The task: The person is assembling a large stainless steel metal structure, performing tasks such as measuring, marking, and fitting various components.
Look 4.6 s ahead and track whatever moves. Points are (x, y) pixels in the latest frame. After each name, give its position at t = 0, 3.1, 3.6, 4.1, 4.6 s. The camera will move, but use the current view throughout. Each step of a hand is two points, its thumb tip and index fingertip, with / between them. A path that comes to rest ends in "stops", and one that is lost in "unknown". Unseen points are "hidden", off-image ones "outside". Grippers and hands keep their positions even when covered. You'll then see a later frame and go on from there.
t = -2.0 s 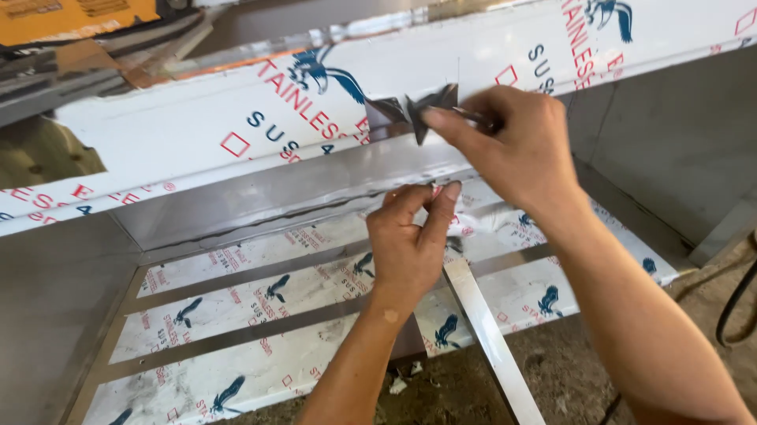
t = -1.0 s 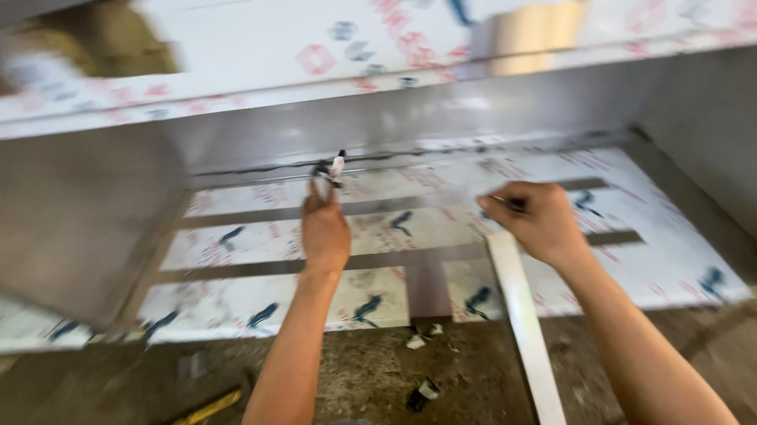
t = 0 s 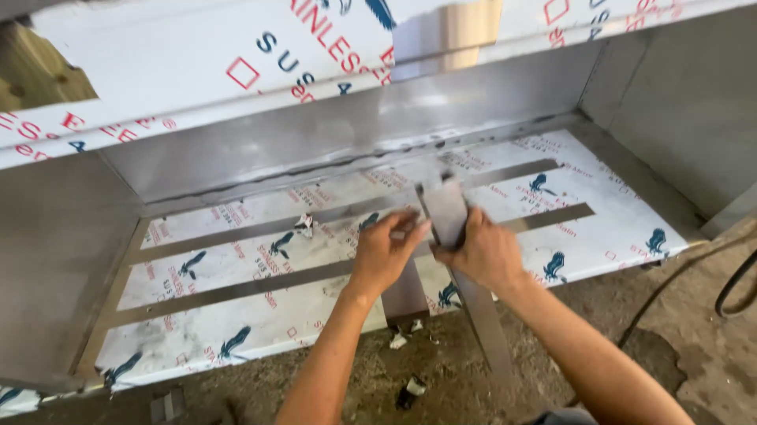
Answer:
long stainless steel channel bar: (470, 283) (440, 233) (456, 229) (478, 287) (488, 308)
left hand: (424, 227)/(414, 220) (415, 173)/(417, 184) (416, 134)/(418, 125) (400, 103)/(406, 96) (389, 103)/(404, 104)
right hand: (436, 253)/(475, 218) (403, 191)/(443, 168) (421, 208)/(471, 180) (448, 246)/(480, 229) (462, 216)/(492, 202)

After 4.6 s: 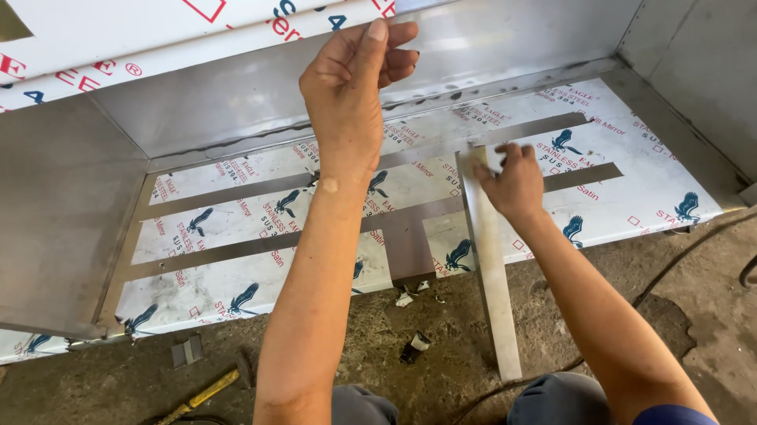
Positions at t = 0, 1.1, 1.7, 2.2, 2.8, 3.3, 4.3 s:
long stainless steel channel bar: (491, 262) (492, 280) stops
small pointed metal scissors: hidden (440, 10) (449, 16) (481, 34) (418, 66) (416, 54) (529, 175)
wide black-backed protective film strip: (373, 12) (371, 2) (353, 38) (260, 45) (352, 58) (375, 60) hidden
left hand: (375, 29)/(394, 33) (389, 34)/(367, 6) (340, 70)/(340, 64) (252, 74)/(248, 89) (359, 97)/(355, 96) (317, 31)/(332, 24) (323, 37)/(325, 50)
right hand: (468, 167)/(501, 152) (384, 7)/(391, 26) (376, 4)/(383, 41) (413, 27)/(407, 38) (367, 27)/(367, 66) (378, 32)/(378, 38) (529, 185)/(527, 196)

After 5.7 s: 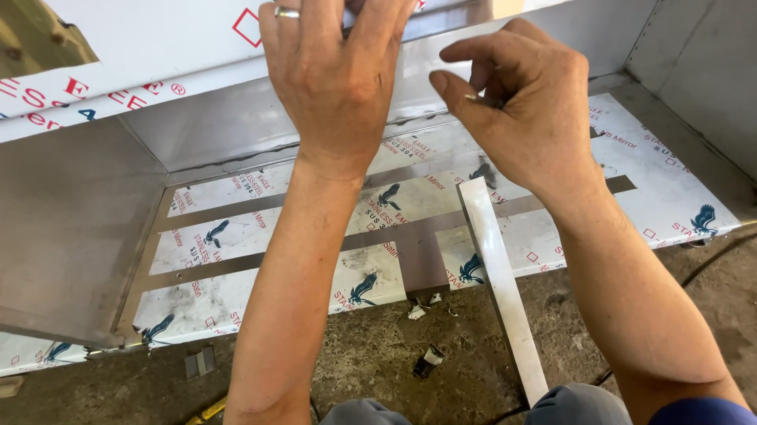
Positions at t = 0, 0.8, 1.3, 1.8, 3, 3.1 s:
small pointed metal scissors: (483, 102) (488, 49) (510, 28) (506, 39) (482, 110) (478, 117)
left hand: outside outside (391, 19)/outside (405, 37)/(428, 1) (379, 9)/(363, 4) (400, 14)/(374, 4)
right hand: (445, 81)/(451, 66) (440, 23)/(458, 40) (438, 7)/(439, 29) (434, 11)/(432, 27) (446, 80)/(448, 71) (456, 87)/(443, 86)

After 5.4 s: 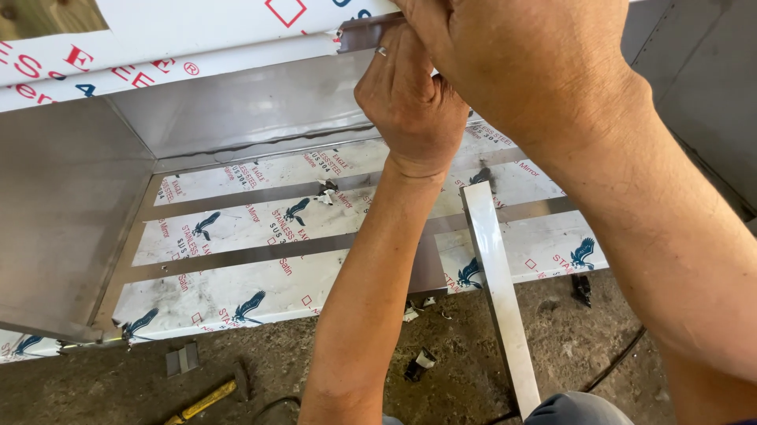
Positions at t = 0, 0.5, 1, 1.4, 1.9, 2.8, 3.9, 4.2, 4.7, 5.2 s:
long stainless steel channel bar: (500, 295) (500, 295) (500, 295) (500, 295) (500, 295) (502, 253) (422, 204) (425, 198) (435, 168) (439, 162)
small pointed metal scissors: hidden hidden hidden (476, 25) (510, 176) (534, 288) (425, 230) (429, 225) (434, 192) (436, 189)
narrow protective film strip: hidden hidden (363, 12) (377, 52) (470, 213) (538, 329) stops
left hand: (466, 23)/(442, 22) outside/(437, 14) (357, 18)/(347, 37) (398, 85)/(382, 84) (346, 19)/(358, 60) (499, 221)/(496, 218) (408, 187)/(408, 191) (419, 167)/(417, 176) (419, 95)/(415, 100) (423, 65)/(409, 80)

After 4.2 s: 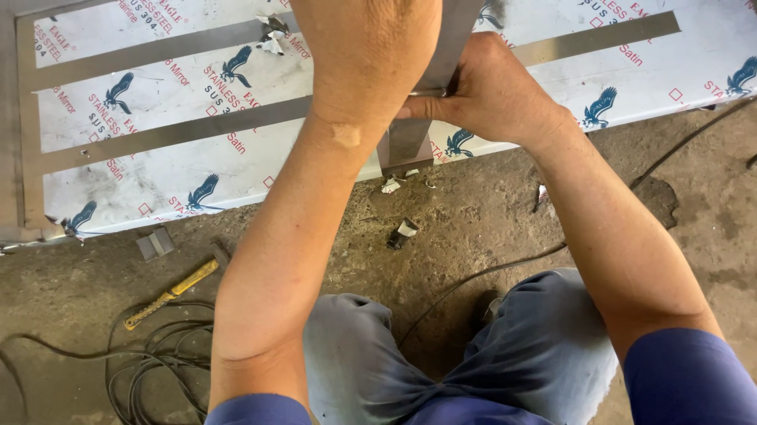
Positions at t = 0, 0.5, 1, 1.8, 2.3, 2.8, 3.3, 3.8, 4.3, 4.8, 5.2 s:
long stainless steel channel bar: (428, 65) outside outside outside outside (391, 103) (286, 164) (389, 119) (405, 69) (434, 62) (381, 36)
small pointed metal scissors: (428, 92) (440, 36) (444, 30) outside outside outside outside outside outside outside outside
left hand: outside/(412, 4) outside outside outside outside unknown
right hand: (401, 116)/(403, 80) (402, 53)/outside (400, 43)/outside outside outside unknown

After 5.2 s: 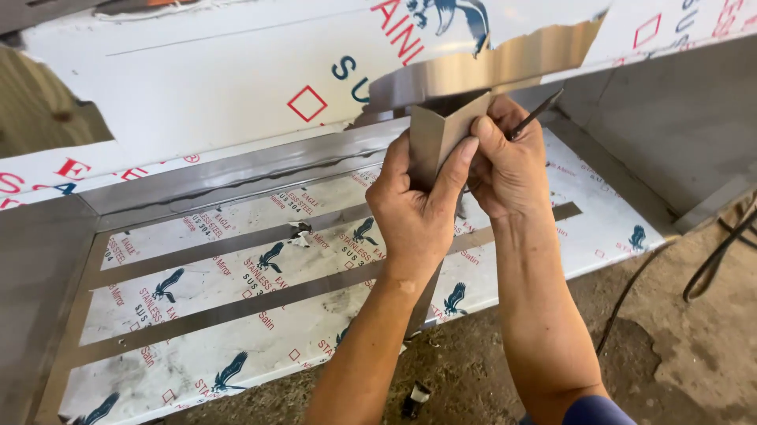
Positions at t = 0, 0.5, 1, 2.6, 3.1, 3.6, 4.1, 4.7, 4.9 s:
long stainless steel channel bar: (440, 195) (452, 212) (476, 192) (430, 262) (427, 261) (439, 263) (436, 270) stops
small pointed metal scissors: (529, 118) (551, 104) (509, 70) hidden hidden hidden hidden hidden hidden
left hand: (472, 143)/(444, 125) (453, 142)/(441, 128) (450, 94)/(424, 97) (448, 305)/(423, 284) (448, 296)/(422, 274) (430, 302)/(423, 283) (433, 305)/(423, 286) stops
right hand: (486, 119)/(480, 116) (514, 90)/(510, 99) (465, 74)/(456, 65) unknown

